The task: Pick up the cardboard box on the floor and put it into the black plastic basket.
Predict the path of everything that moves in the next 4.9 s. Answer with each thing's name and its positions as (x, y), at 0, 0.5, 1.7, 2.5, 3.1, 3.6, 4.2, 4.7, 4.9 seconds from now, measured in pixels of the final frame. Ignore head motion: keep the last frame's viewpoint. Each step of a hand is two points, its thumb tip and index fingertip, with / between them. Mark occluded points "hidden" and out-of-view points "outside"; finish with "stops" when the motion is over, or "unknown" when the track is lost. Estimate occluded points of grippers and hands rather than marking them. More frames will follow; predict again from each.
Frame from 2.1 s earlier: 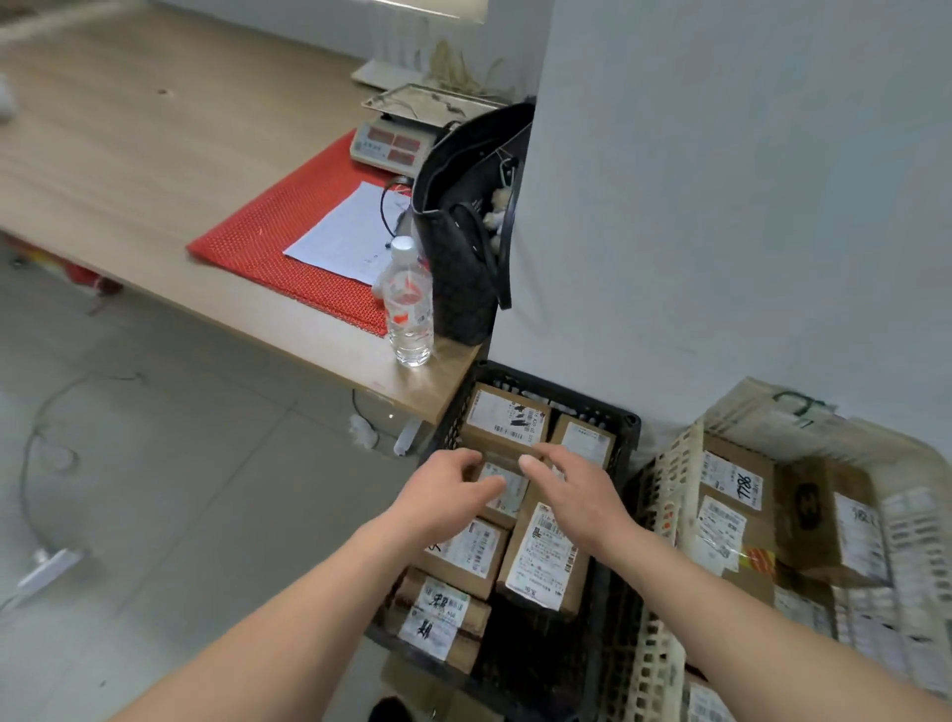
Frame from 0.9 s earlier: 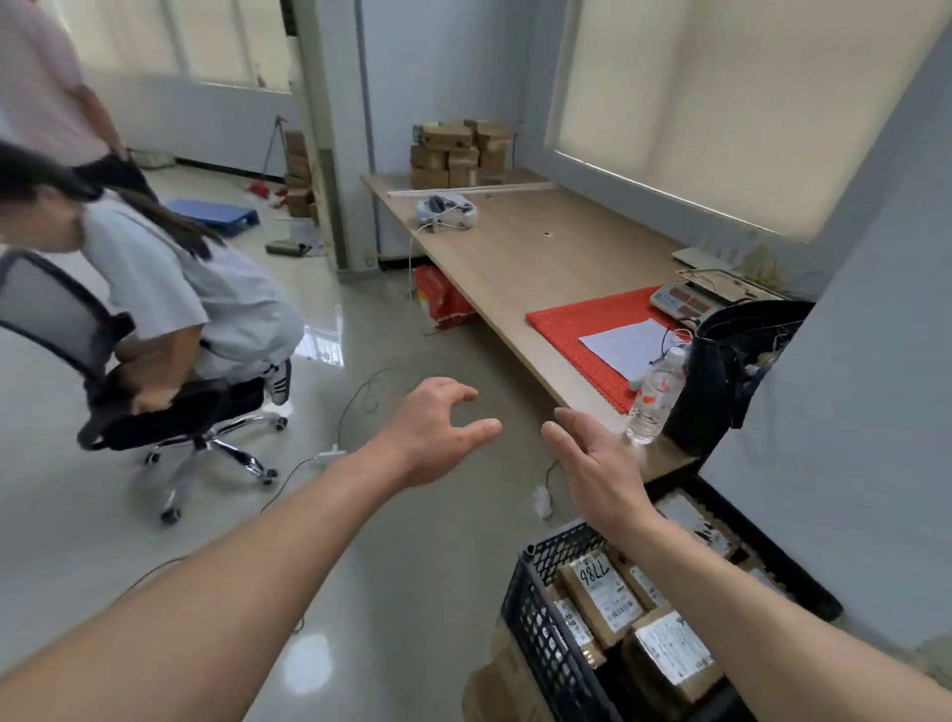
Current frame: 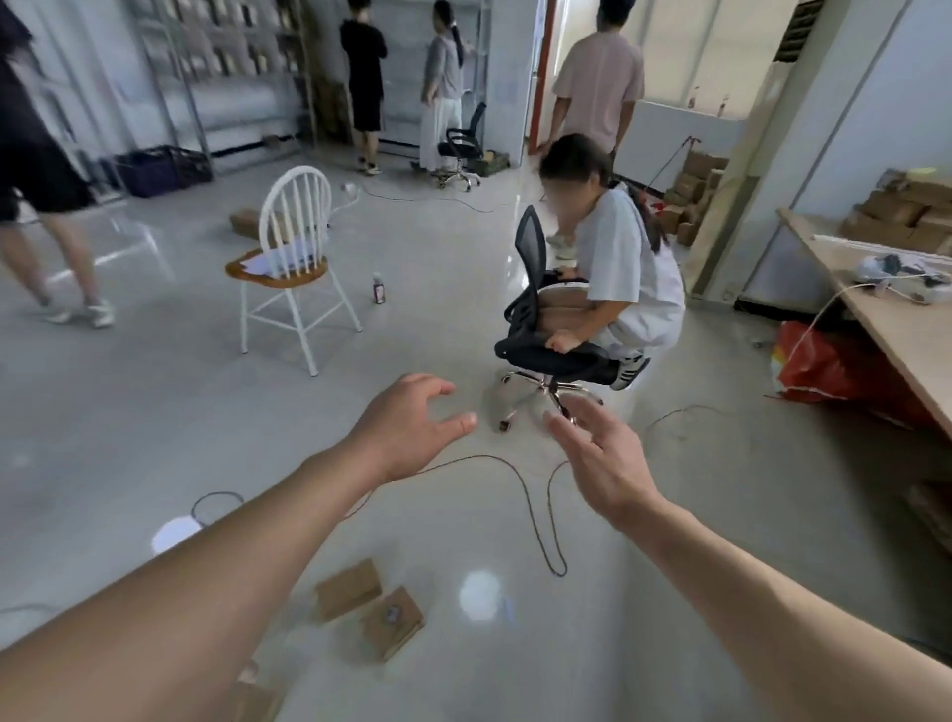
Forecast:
left hand: (473, 417)/(451, 386) (230, 470)/(203, 449) outside outside (110, 530)/(95, 522) (234, 458)/(221, 465) (298, 539)/(291, 550) (325, 566)/(325, 576) (313, 569)/(319, 584)
right hand: (541, 410)/(554, 396) (342, 417)/(359, 398) (101, 587)/(135, 541) outside/(31, 586) (246, 453)/(263, 438) (301, 420)/(316, 423) (334, 517)/(346, 519) (348, 557)/(363, 550) (357, 549)/(362, 553)

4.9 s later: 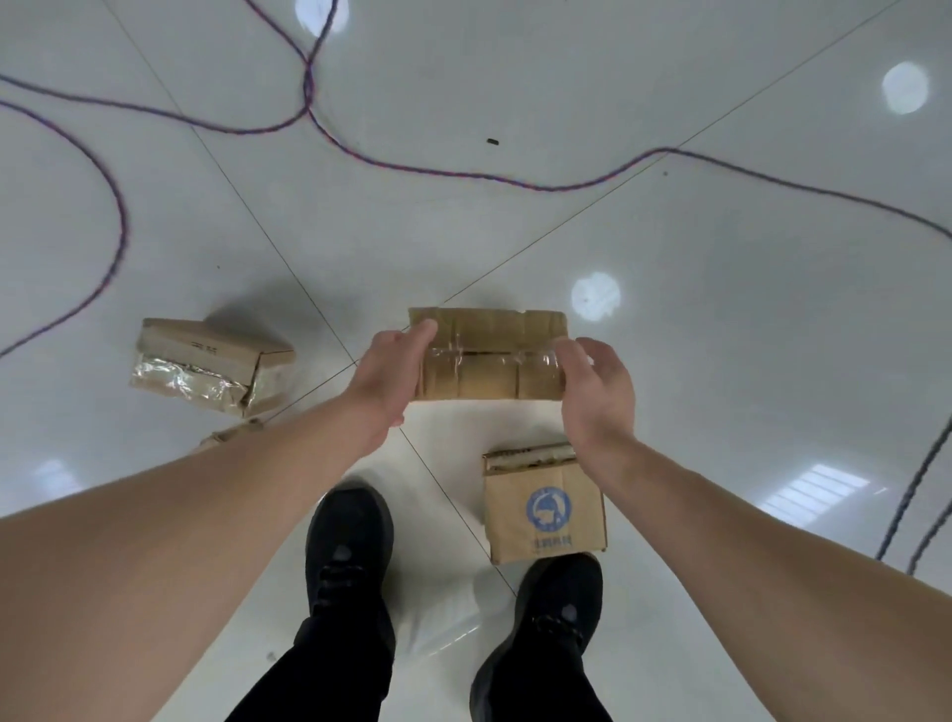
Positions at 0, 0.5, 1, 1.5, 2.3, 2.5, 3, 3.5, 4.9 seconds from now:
oblong cardboard box with black handwriting on label: (488, 354) (481, 362) (480, 366) (513, 375) hidden hidden hidden hidden hidden
left hand: (437, 325)/(439, 356) (419, 296)/(429, 332) (416, 308)/(446, 339) (382, 232)/(443, 338) unknown
right hand: (563, 342)/(564, 346) (552, 337)/(539, 361) (550, 350)/(527, 365) (789, 313)/(626, 377) unknown

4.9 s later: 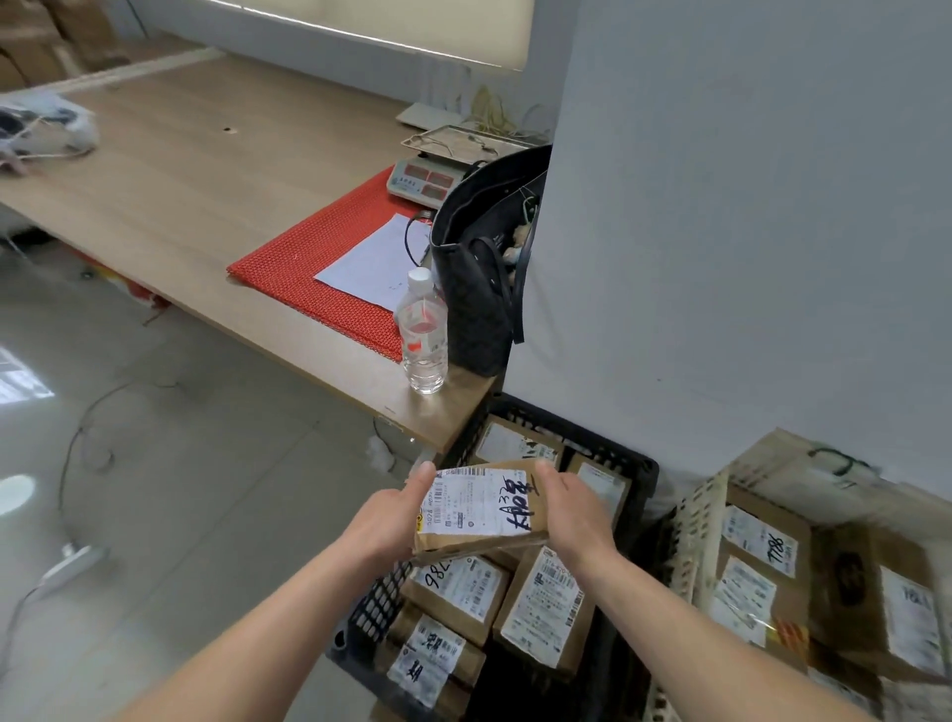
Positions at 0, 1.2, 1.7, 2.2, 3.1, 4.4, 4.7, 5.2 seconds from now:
oblong cardboard box with black handwriting on label: (479, 506) (467, 538) (459, 535) (454, 527) (417, 566) hidden hidden hidden
left hand: (430, 460)/(446, 511) (442, 555)/(434, 574) (447, 561)/(444, 580) (438, 557)/(435, 575) (364, 468)/(350, 441) unknown
right hand: (541, 456)/(527, 495) (494, 480)/(490, 476) (480, 496)/(484, 464) (485, 516)/(480, 469) (389, 427)/(406, 410) unknown

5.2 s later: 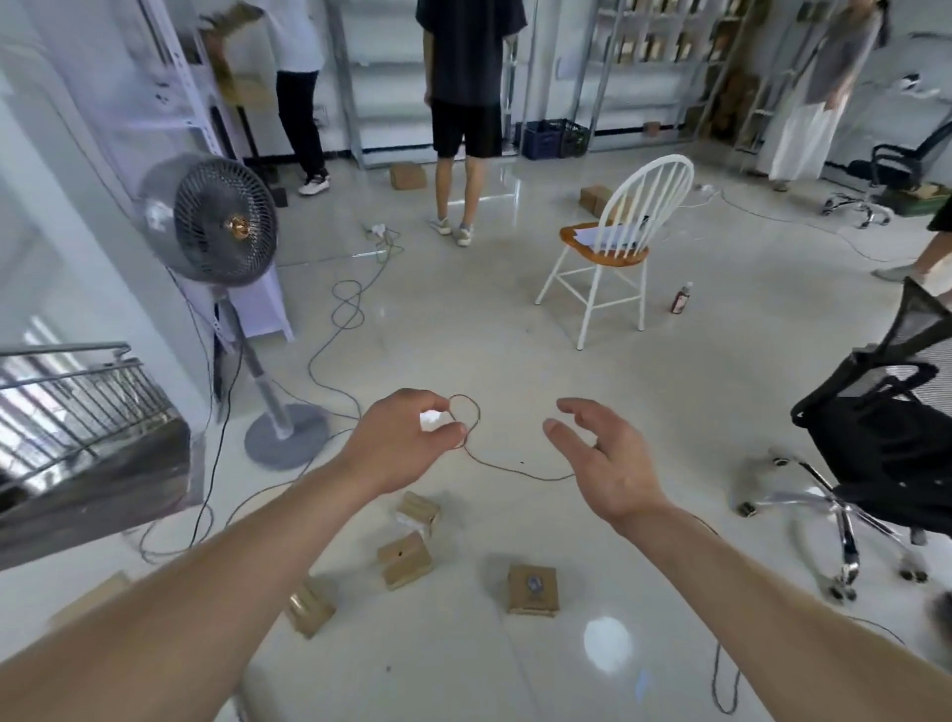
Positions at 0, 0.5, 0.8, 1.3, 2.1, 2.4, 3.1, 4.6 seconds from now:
small taped cardboard box marked 8825: (418, 514) (418, 514) (418, 514) (418, 514) (418, 514) (418, 514) (418, 514) (451, 460)
left hand: (462, 422)/(449, 402) (391, 430)/(380, 413) (373, 406)/(368, 392) (360, 367)/(357, 361) (411, 325)/(405, 322) (420, 344)/(415, 344) (400, 475)/(395, 472) (442, 421)/(441, 428)
right hand: (550, 418)/(556, 400) (483, 416)/(492, 398) (454, 392)/(468, 378) (444, 363)/(459, 355) (479, 318)/(488, 318) (471, 340)/(481, 342) (423, 483)/(432, 486) (479, 435)/(471, 452)

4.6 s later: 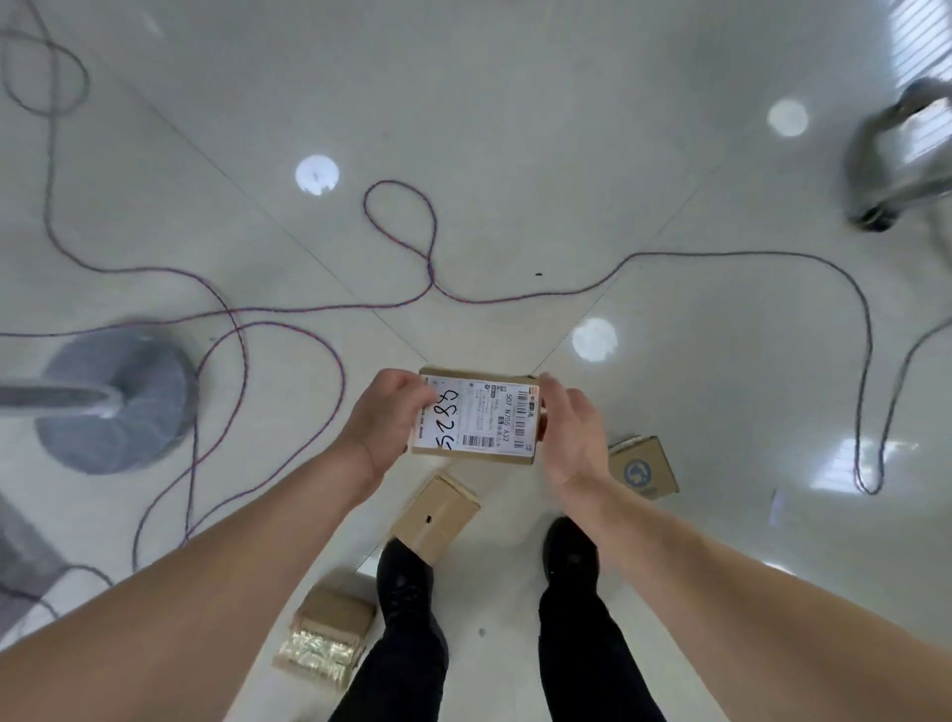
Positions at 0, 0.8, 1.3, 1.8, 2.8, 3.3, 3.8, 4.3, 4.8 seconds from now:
small taped cardboard box marked 8825: (476, 415) hidden hidden hidden hidden hidden hidden outside outside

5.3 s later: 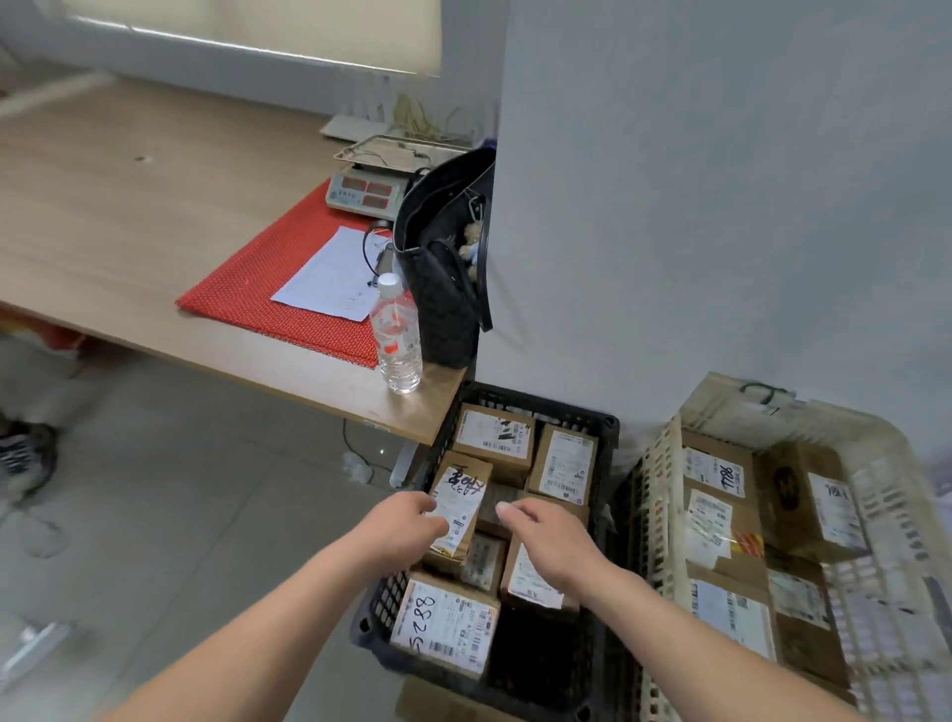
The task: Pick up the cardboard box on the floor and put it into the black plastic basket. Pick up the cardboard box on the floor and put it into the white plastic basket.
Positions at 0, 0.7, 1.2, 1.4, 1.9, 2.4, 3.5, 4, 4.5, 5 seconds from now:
left hand: (441, 520)/(433, 495) (434, 561)/(399, 536) outside unknown
right hand: (498, 500)/(496, 515) (478, 528)/(460, 501) outside unknown

